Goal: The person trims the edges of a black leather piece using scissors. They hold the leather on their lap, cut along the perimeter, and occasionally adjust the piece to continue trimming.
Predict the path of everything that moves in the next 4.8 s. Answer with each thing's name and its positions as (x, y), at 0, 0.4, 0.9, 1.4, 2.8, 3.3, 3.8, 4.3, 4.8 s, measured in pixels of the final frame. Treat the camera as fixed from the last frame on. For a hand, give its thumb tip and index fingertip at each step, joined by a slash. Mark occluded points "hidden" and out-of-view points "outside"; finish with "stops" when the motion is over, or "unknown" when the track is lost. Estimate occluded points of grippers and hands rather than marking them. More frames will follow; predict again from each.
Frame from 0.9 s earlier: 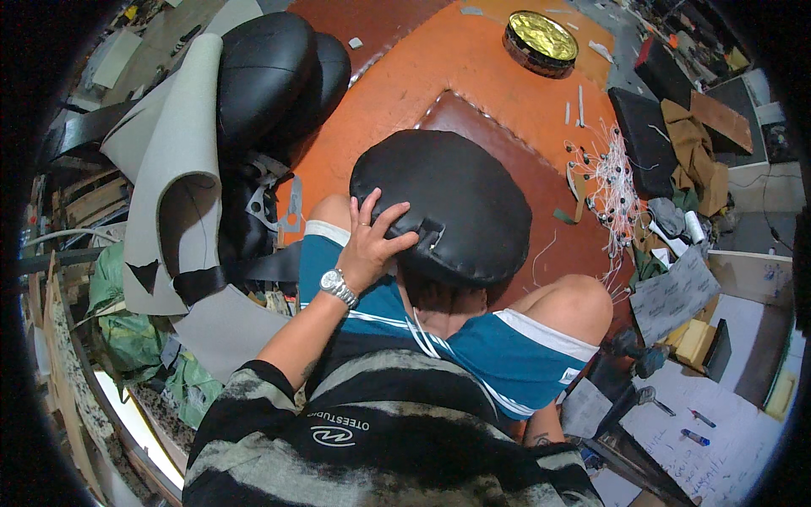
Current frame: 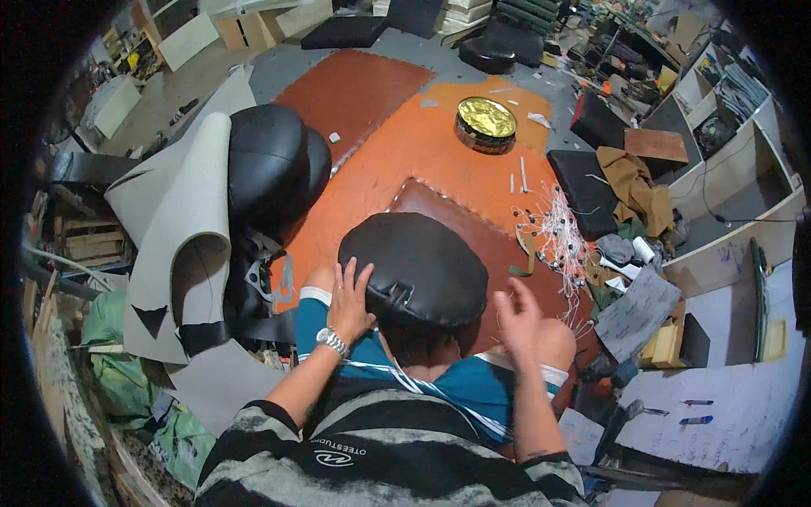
round black leather cushion: (413, 269) (414, 266) (411, 268) (412, 268) (408, 266) (396, 255) (394, 252) (409, 259) (421, 249)
yellow pneumatic staple gun: hidden hidden hidden hidden (602, 394) (436, 290) (428, 293) (645, 348) hidden
left hand: (372, 314)/(374, 268) (364, 322)/(382, 304) (351, 279)/(342, 272) (374, 278)/(341, 267) (391, 304)/(366, 269) (398, 305)/(371, 268) (400, 313)/(373, 271) (373, 263)/(362, 272) (378, 219)/(384, 227)
right hand: (507, 296)/(519, 285) (457, 307)/(479, 303) (537, 310)/(552, 297) (507, 435)/(515, 435) (600, 393)/(600, 394) (437, 312)/(437, 299) (431, 314)/(432, 303) (627, 371)/(634, 366) (488, 457)/(495, 456)

